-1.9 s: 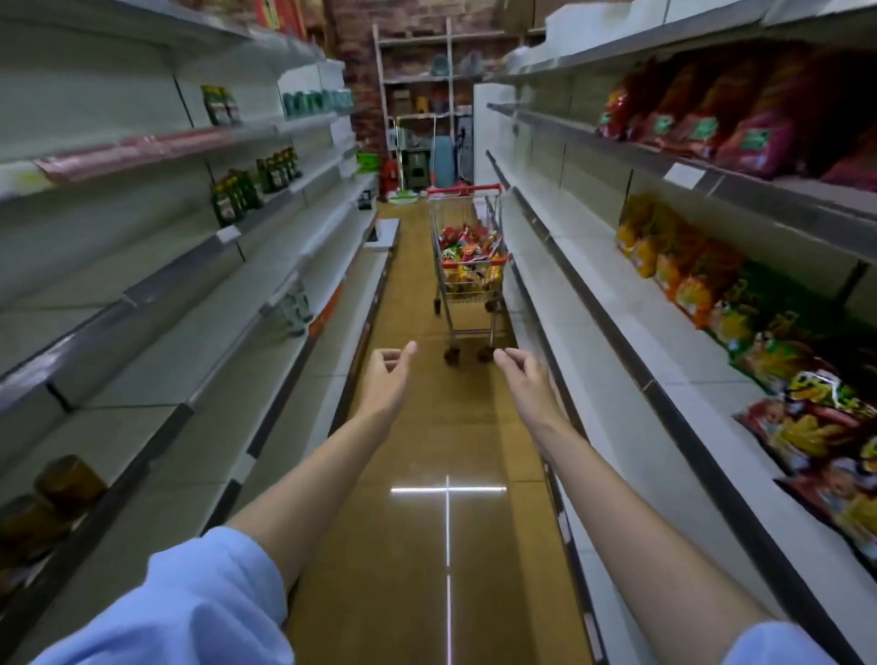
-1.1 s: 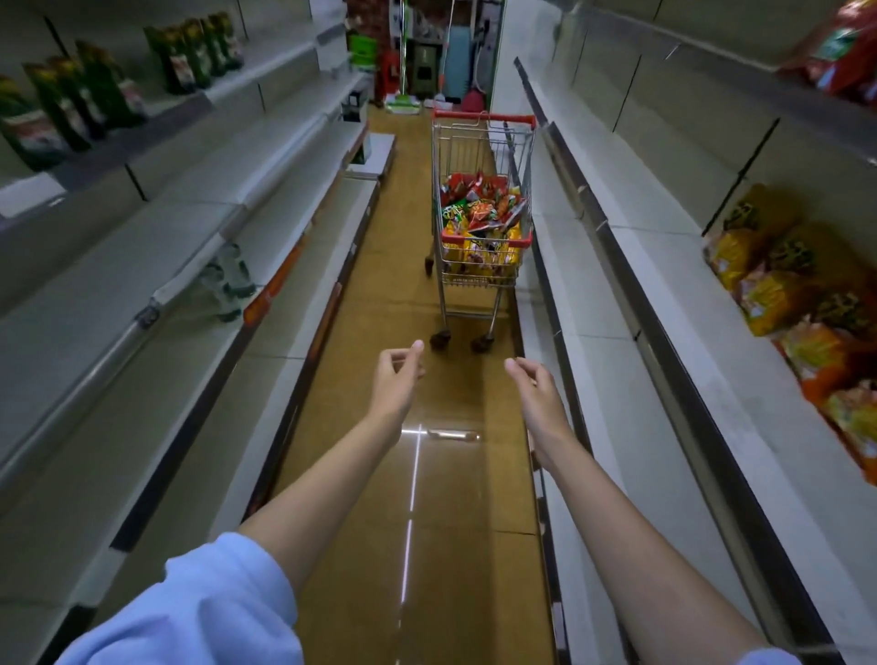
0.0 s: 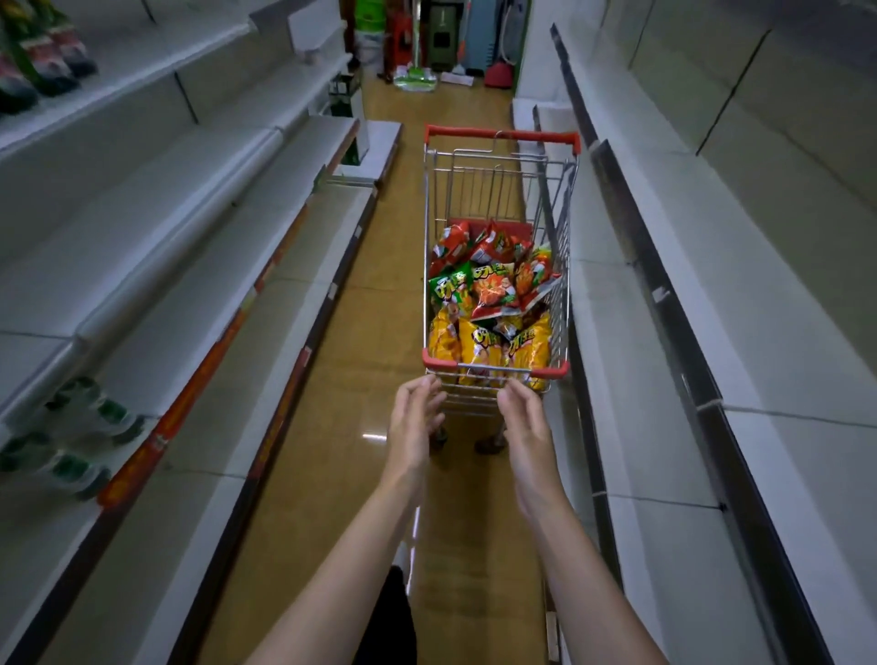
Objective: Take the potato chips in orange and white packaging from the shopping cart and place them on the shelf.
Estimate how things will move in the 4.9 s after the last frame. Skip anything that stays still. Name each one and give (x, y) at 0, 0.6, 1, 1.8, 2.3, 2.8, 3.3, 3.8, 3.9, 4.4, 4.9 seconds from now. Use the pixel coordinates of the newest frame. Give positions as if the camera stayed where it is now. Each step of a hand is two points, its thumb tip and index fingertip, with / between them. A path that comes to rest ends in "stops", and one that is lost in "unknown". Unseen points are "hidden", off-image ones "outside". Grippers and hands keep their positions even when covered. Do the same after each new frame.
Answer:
orange and white chip bag: (495, 292) (495, 292) (495, 292) (495, 280) (492, 268) (490, 230) (495, 204) (578, 276) (603, 314) outside outside
orange and white chip bag: (536, 278) (536, 278) (536, 278) (536, 278) (530, 278) (540, 258) (577, 254) (667, 374) (699, 443) outside hidden
left hand: (425, 380)/(440, 376) (447, 260)/(456, 265) (462, 252)/(466, 259) (499, 264)/(483, 274) (496, 249)/(487, 262) (494, 210)/(486, 227) (493, 188)/(501, 197) (571, 252)/(598, 263) (593, 282)/(629, 299) outside unknown
right hand: (499, 390)/(506, 372) (493, 273)/(502, 272) (501, 252)/(506, 256) (500, 263)/(515, 268) (518, 265)/(550, 256) (528, 237)/(544, 243) (567, 238)/(581, 242) (647, 344)/(690, 364) (680, 412)/(727, 434) outside unknown

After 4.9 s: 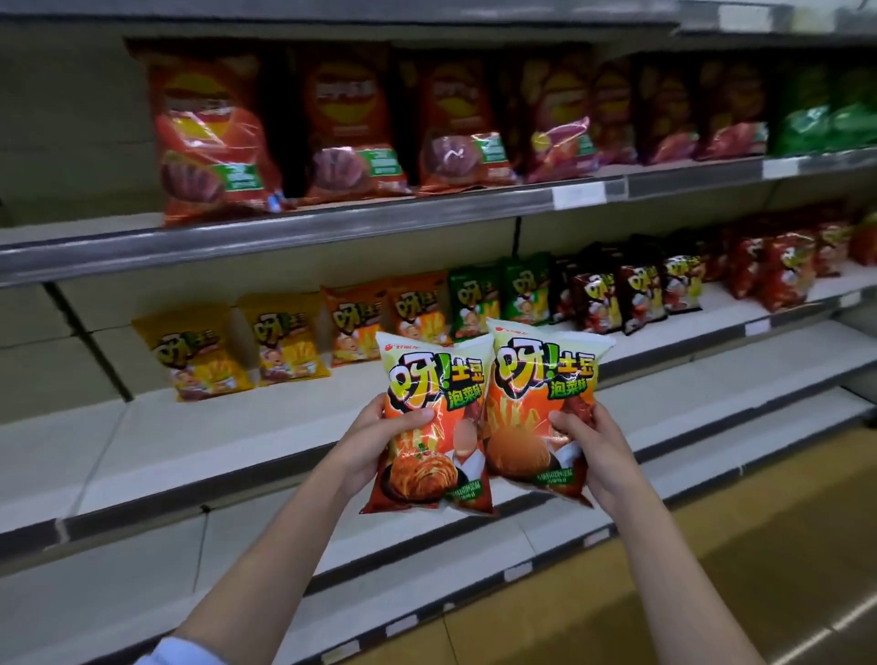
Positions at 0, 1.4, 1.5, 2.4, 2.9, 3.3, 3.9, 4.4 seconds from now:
orange and white chip bag: (430, 425) (855, 312) outside outside outside outside outside outside
orange and white chip bag: (540, 410) outside outside outside outside outside outside outside
left hand: (439, 415)/(422, 395) (864, 306)/(827, 303) outside/(847, 303) outside/(871, 255) outside/(852, 247) outside outside outside
right hand: (545, 415)/(553, 398) outside outside outside outside outside outside outside

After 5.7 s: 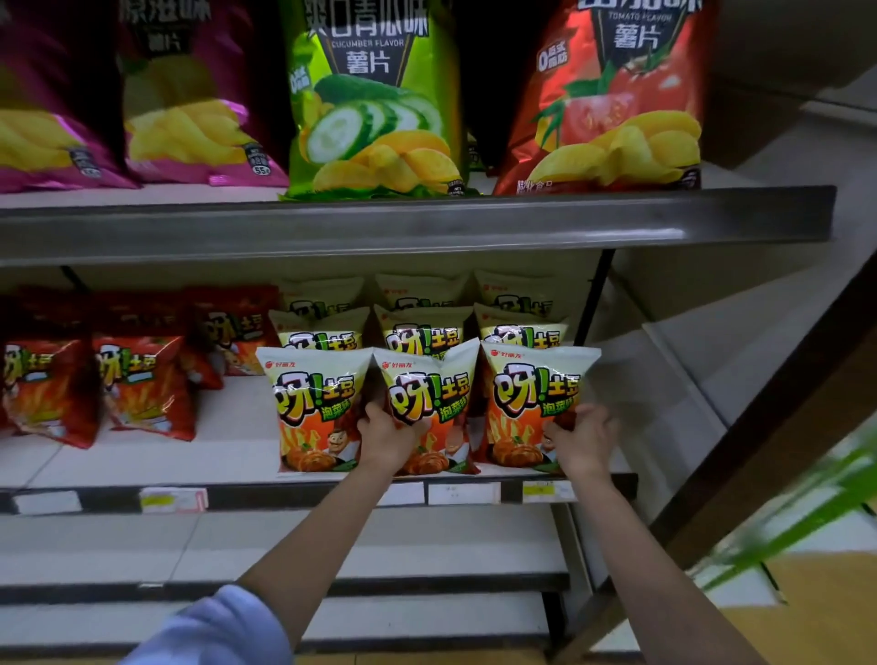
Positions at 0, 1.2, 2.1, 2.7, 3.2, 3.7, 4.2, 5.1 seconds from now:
orange and white chip bag: (428, 409) (288, 444) hidden hidden hidden hidden hidden hidden
left hand: (431, 419)/(383, 405) outside outside outside outside outside outside outside
right hand: (546, 427)/(573, 416) outside outside outside outside outside outside outside

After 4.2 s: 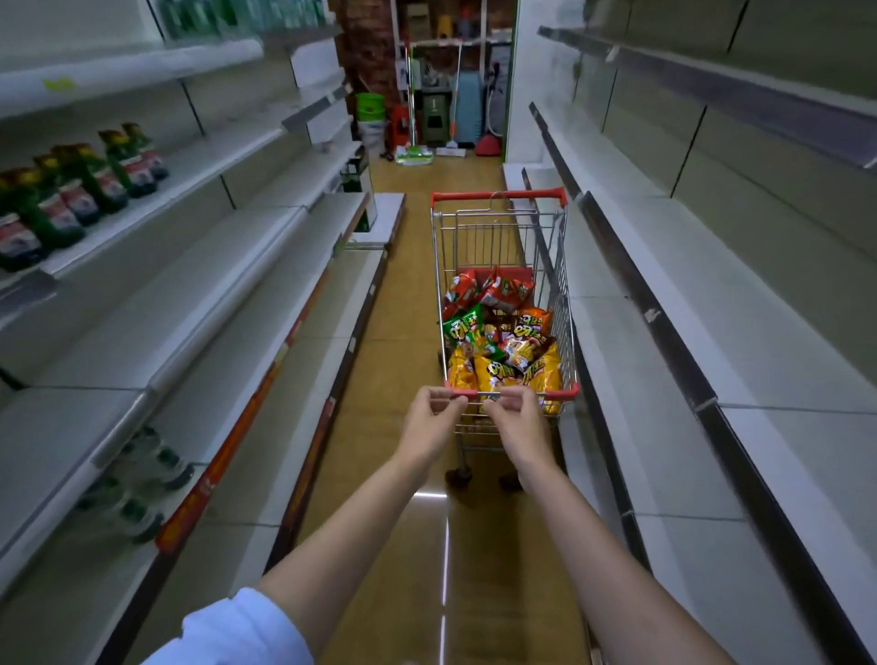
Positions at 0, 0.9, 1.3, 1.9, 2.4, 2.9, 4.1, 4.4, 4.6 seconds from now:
yellow chip bag: (495, 378) (495, 378) (498, 379) (497, 394) (491, 359) (504, 314) (712, 382) (763, 422) (804, 444)
yellow chip bag: (543, 374) (543, 374) (541, 374) (540, 385) (541, 356) (557, 325) (801, 497) (870, 565) outside
left hand: (462, 397)/(455, 392) (496, 336)/(490, 339) (501, 360)/(478, 368) (504, 377)/(479, 379) (494, 343)/(482, 341) (501, 301)/(495, 299) (715, 353)/(733, 355) (771, 393)/(790, 392) (813, 415)/(818, 411)
right hand: (484, 397)/(497, 388) (522, 338)/(533, 343) (526, 370)/(553, 369) (532, 377)/(561, 377) (534, 347)/(559, 350) (551, 308)/(575, 314) (808, 480)/(859, 517) outside outside

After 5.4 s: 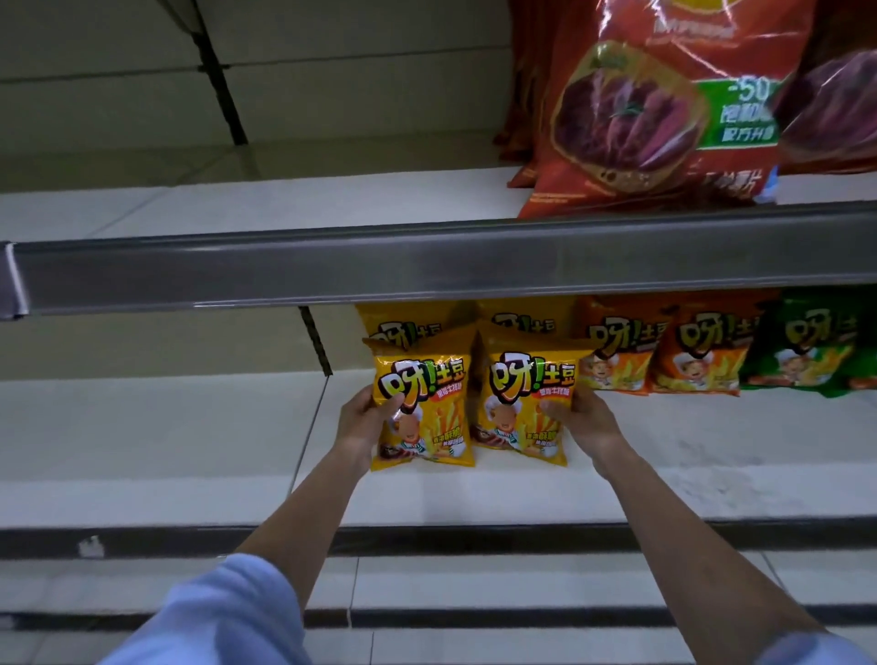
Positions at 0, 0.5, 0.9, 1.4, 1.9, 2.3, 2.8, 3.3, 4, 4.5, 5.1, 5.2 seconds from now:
green chip bag: outside outside outside outside outside outside outside outside outside outside (93, 615) (169, 603)
dark brown chip bag: outside outside outside outside outside outside outside outside outside outside (322, 534) (409, 533)
left hand: (402, 398)/(403, 387) (396, 401)/(368, 394) (302, 448)/(284, 439) outside outside outside outside outside outside outside outside/(110, 527) (77, 660)/(180, 504)
right hand: (539, 398)/(545, 383) (531, 406)/(577, 391) (398, 457)/(443, 419) outside/(116, 584) outside outside outside outside outside outside (321, 549)/(396, 461) (414, 543)/(453, 474)

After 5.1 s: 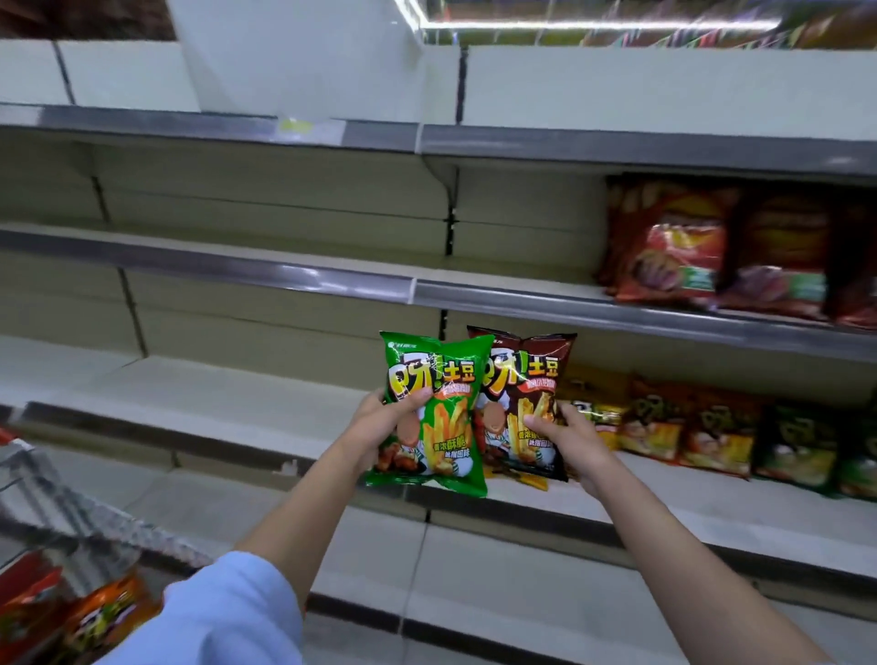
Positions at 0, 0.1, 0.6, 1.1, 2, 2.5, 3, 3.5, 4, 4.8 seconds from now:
green chip bag: (430, 413) (465, 410) (607, 454) (728, 509) (847, 479) (825, 488) (825, 485) (825, 485) (825, 485) hidden
dark brown chip bag: (521, 403) (559, 404) (726, 460) outside outside outside outside outside outside hidden
left hand: (436, 392)/(423, 392) (476, 389)/(454, 388) (626, 431)/(561, 417) (760, 484)/(662, 459) outside/(795, 449) (836, 475)/(798, 462) outside outside outside outside
right hand: (518, 410)/(538, 402) (556, 416)/(568, 407) (716, 474)/(720, 455) (864, 549)/(867, 538) outside outside outside outside outside (482, 589)/(475, 561)

